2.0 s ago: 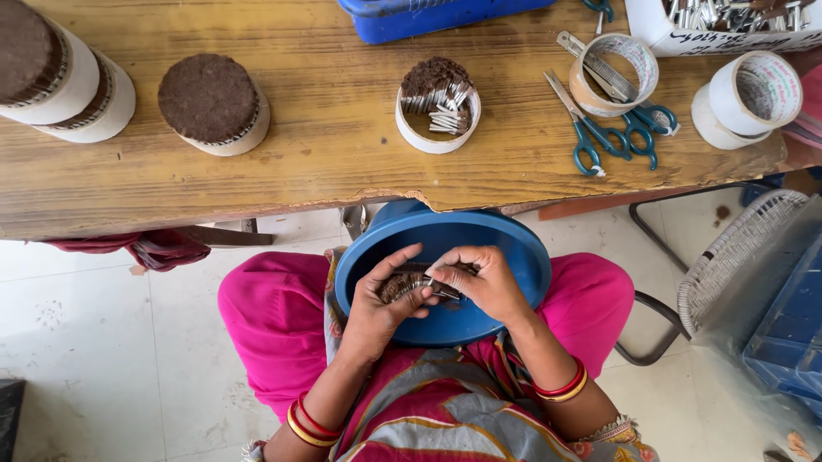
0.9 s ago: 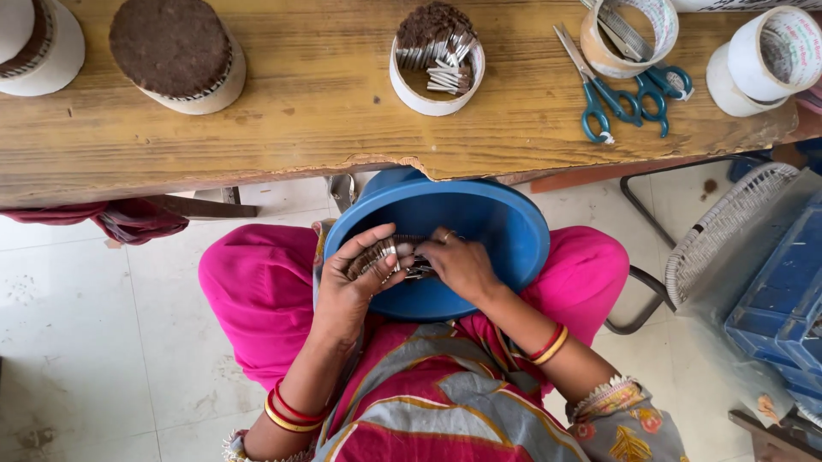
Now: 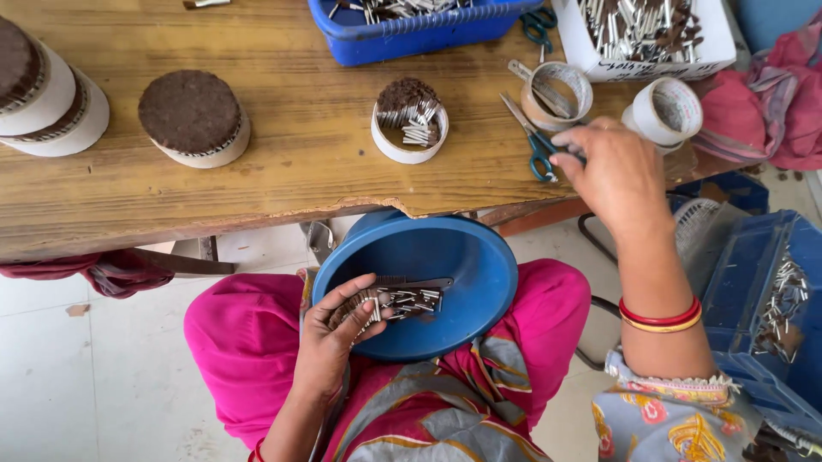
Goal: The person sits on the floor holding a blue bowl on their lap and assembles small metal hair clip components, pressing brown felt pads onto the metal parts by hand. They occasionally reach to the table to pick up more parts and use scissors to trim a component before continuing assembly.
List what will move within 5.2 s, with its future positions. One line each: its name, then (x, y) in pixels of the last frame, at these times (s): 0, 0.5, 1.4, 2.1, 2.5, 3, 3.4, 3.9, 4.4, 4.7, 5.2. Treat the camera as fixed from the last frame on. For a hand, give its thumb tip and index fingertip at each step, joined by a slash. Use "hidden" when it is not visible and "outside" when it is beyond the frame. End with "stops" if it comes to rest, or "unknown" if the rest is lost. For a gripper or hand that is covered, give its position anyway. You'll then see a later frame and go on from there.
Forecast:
teal-handled scissors with white wrap: (536, 139) (505, 167) (428, 307) (433, 299) (501, 144) stops
bunch of brown-tipped metal pieces: (357, 308) (369, 307) (360, 320) (364, 315) (378, 306) (379, 308) (378, 308) (374, 310) (367, 310) (354, 305) (357, 301)
left hand: (369, 301)/(373, 276) (380, 305)/(384, 278) (386, 322)/(384, 270) (387, 321)/(383, 268) (395, 310)/(383, 260) (399, 310)/(386, 261) (399, 312)/(384, 262) (401, 314)/(391, 266) (385, 301)/(388, 292) (366, 304)/(363, 279) (368, 298)/(367, 269)
right hand: (554, 154)/(559, 139) (521, 188)/(525, 156) (461, 329)/(431, 292) (474, 323)/(447, 296) (505, 199)/(503, 183) (414, 277)/(409, 281) (404, 296)/(395, 293) (399, 296)/(389, 292) (398, 286)/(397, 287) (403, 316)/(409, 309) (460, 181)/(461, 165)

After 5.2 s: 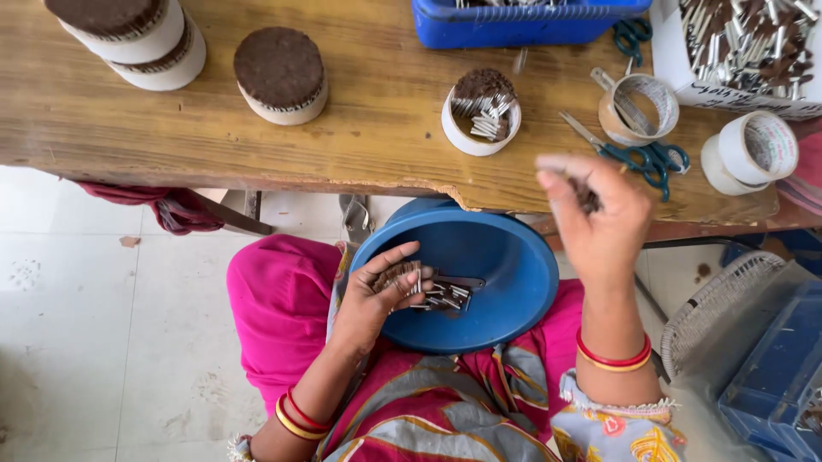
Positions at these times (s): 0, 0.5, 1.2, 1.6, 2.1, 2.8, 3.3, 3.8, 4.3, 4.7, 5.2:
bunch of brown-tipped metal pieces: (401, 277) (407, 285) (403, 280) (396, 275) (379, 277) (413, 293) (415, 291) (410, 293) (409, 287) (406, 287) (403, 283)
left hand: (413, 277)/(415, 248) (430, 291)/(423, 238) (426, 285)/(420, 240) (416, 281)/(414, 239) (397, 277)/(397, 242) (437, 298)/(430, 245) (438, 297)/(429, 239) (437, 298)/(431, 246) (432, 294)/(426, 251) (430, 295)/(423, 248) (428, 291)/(420, 241)
right hand: (538, 176)/(543, 158) (435, 275)/(431, 275) (432, 268)/(429, 267) (434, 249)/(432, 247) unknown

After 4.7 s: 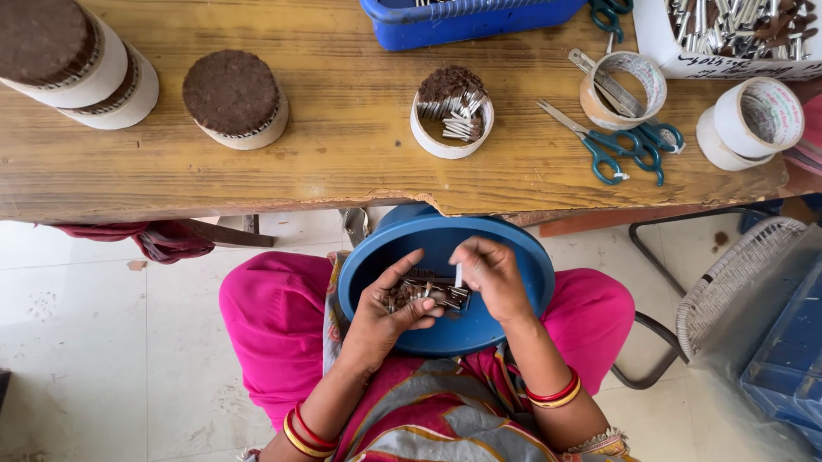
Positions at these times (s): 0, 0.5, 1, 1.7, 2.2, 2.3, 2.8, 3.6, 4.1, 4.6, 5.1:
left hand: (429, 302)/(420, 253) (426, 298)/(415, 246) (410, 288)/(413, 257) (427, 300)/(416, 242) (430, 305)/(417, 243) (432, 306)/(419, 244) (421, 290)/(414, 255) (432, 306)/(420, 251) (429, 302)/(419, 252) (414, 293)/(414, 265) (426, 302)/(416, 250)
right hand: (449, 263)/(442, 271) (441, 277)/(436, 278) (470, 152)/(460, 121) (444, 271)/(439, 277) (434, 277)/(431, 281) (440, 265)/(438, 273) (444, 263)/(441, 273) (438, 285)/(435, 286) (427, 292)/(422, 291) (464, 219)/(459, 214) (446, 274)/(441, 279)

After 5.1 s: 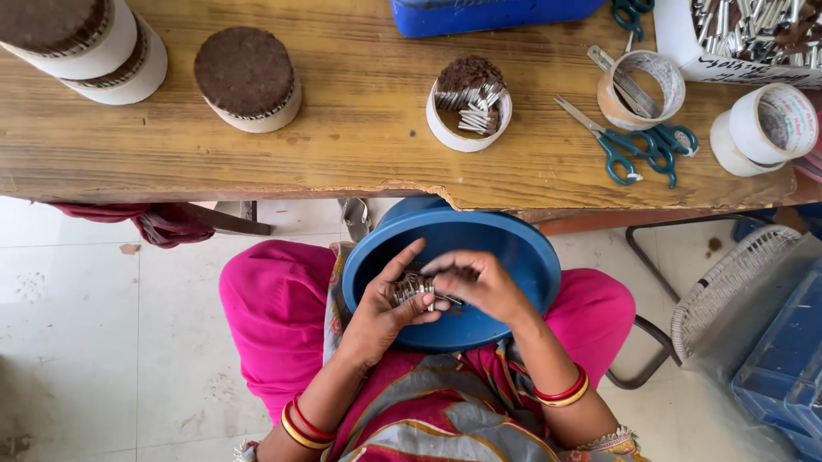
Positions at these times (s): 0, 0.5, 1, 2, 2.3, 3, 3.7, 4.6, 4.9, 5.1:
teal-handled scissors with white wrap: (604, 136) (604, 136) (604, 136) (609, 152) (489, 281) (465, 296) (455, 299) stops
left hand: (427, 297)/(419, 244) (433, 298)/(424, 242) (430, 296)/(426, 249) (417, 278)/(425, 253) (414, 288)/(418, 254) (430, 305)/(434, 248) (433, 295)/(422, 242) (433, 302)/(427, 246) (404, 287)/(400, 261) (408, 286)/(405, 249)
right hand: (447, 269)/(442, 274) (453, 261)/(450, 268) (458, 256)/(455, 263) (618, 178)/(628, 144) (516, 314)/(498, 267) (499, 324)/(472, 287) (466, 265)/(460, 267) (430, 279)/(422, 279) (487, 126)/(485, 104) (451, 211)/(449, 205)

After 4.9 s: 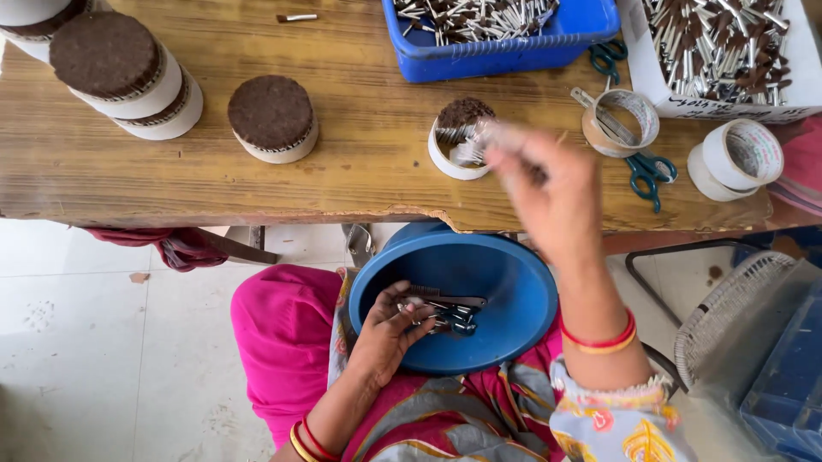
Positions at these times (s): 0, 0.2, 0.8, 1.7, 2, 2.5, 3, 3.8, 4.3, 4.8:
thick bundle of brown-tipped metal pieces: (461, 117) (461, 117) (461, 117) (461, 117) (461, 117) (449, 128) (450, 137) (438, 338) (365, 348) (362, 363)
left hand: (412, 309)/(407, 284) (416, 307)/(412, 272) (433, 314)/(420, 258) (431, 305)/(421, 248) (431, 282)/(435, 235) (419, 120)/(412, 93) (408, 155)/(393, 123) (444, 316)/(446, 278) (370, 322)/(378, 307) (366, 342)/(370, 328)
right hand: (485, 157)/(482, 138) (455, 233)/(453, 228) (461, 277)/(456, 287) (420, 261)/(422, 258) (455, 0)/outside (436, 134)/(447, 78) (424, 137)/(446, 126) (423, 358)/(399, 313) (438, 333)/(435, 326) (422, 365)/(407, 351)

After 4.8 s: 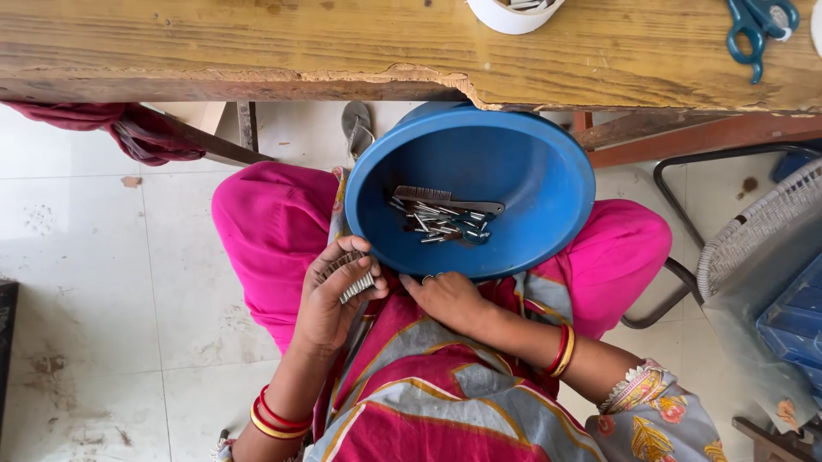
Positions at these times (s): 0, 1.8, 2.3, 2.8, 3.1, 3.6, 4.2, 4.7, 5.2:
thick bundle of brown-tipped metal pieces: (355, 281) hidden hidden hidden (421, 251) (416, 216) (423, 225) (409, 221) (408, 215)
brown cardboard tape ring: hidden outside outside (779, 75) stops
right hand: (421, 293)/(406, 279) outside (725, 28)/(739, 12) (564, 160)/(578, 109) (413, 254)/(394, 210) (452, 238)/(419, 247) (416, 204)/(428, 197) (432, 225)/(428, 198) (457, 197)/(454, 196)

